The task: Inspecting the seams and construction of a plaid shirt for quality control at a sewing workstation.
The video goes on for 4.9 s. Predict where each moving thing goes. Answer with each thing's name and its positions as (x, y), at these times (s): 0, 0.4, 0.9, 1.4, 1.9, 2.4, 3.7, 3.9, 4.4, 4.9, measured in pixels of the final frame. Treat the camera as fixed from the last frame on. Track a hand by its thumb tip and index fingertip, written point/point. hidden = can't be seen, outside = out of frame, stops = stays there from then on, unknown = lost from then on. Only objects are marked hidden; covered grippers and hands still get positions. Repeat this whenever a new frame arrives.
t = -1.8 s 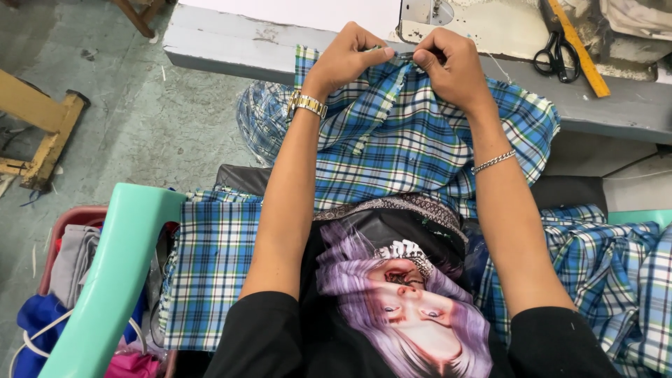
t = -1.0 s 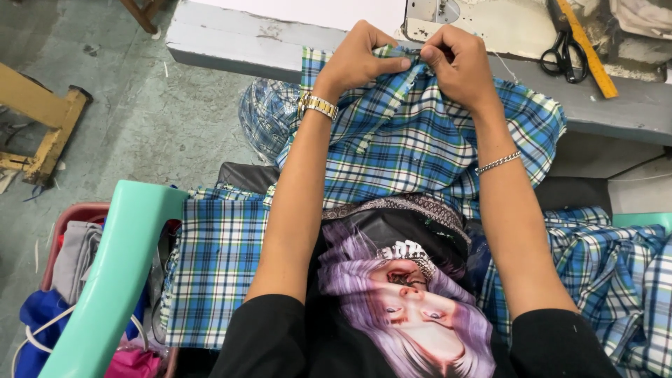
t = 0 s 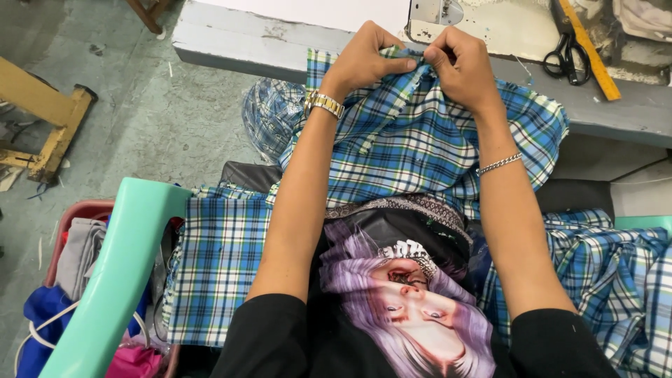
small metal thread snips: (426, 55) (425, 54) (425, 55) (425, 55) (424, 55) (424, 54) (425, 53) (424, 53) (461, 18) (447, 58)
left hand: (421, 60)/(377, 67) (423, 62)/(379, 69) (424, 61)/(379, 67) (423, 62)/(382, 70) (424, 62)/(381, 67) (424, 61)/(381, 66) (430, 62)/(388, 69) (429, 62)/(389, 70) (429, 63)/(414, 74) (409, 55)/(366, 62)
right hand: (425, 52)/(431, 60) (424, 53)/(430, 60) (424, 52)/(430, 59) (423, 51)/(431, 60) (422, 52)/(429, 59) (421, 54)/(426, 58) (421, 52)/(428, 60) (420, 52)/(426, 58) (469, 15)/(450, 23) (423, 54)/(437, 68)

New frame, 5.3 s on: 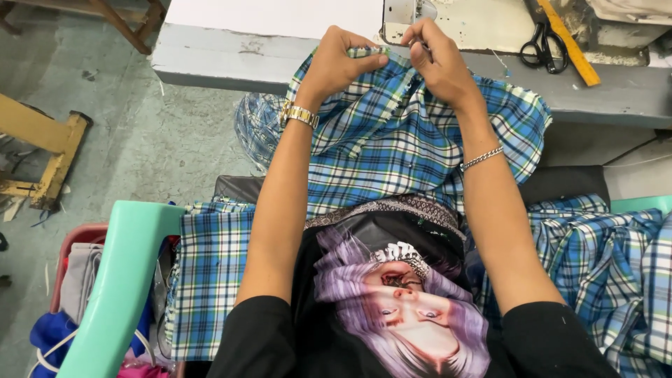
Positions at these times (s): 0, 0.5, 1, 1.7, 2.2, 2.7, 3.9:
small metal thread snips: (420, 44) (408, 42) (401, 52) stops
left hand: (393, 55)/(383, 70) (390, 56)/(379, 71) (392, 60)/(368, 76) (395, 61)/(369, 78) (397, 61)/(373, 77) (394, 61)/(368, 78) (397, 63)/(364, 77)
right hand: (410, 54)/(403, 47) (411, 38)/(411, 40) (398, 50)/(405, 59) stops

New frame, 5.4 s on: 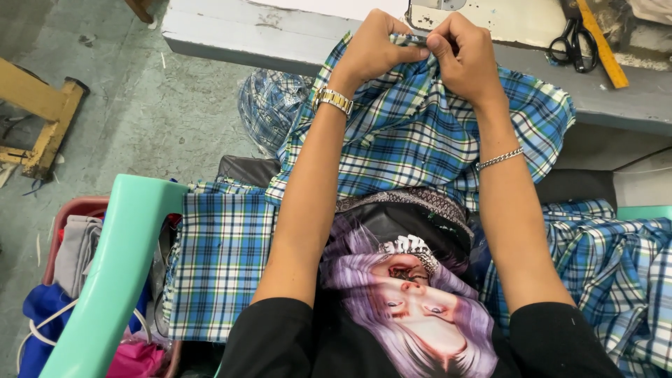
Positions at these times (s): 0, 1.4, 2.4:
small metal thread snips: (426, 41) (468, 62) (429, 38)
left hand: (433, 50)/(396, 60) (422, 57)/(410, 60) (411, 43)/(400, 51)
right hand: (429, 40)/(433, 46) (453, 58)/(457, 72) (418, 37)/(430, 42)

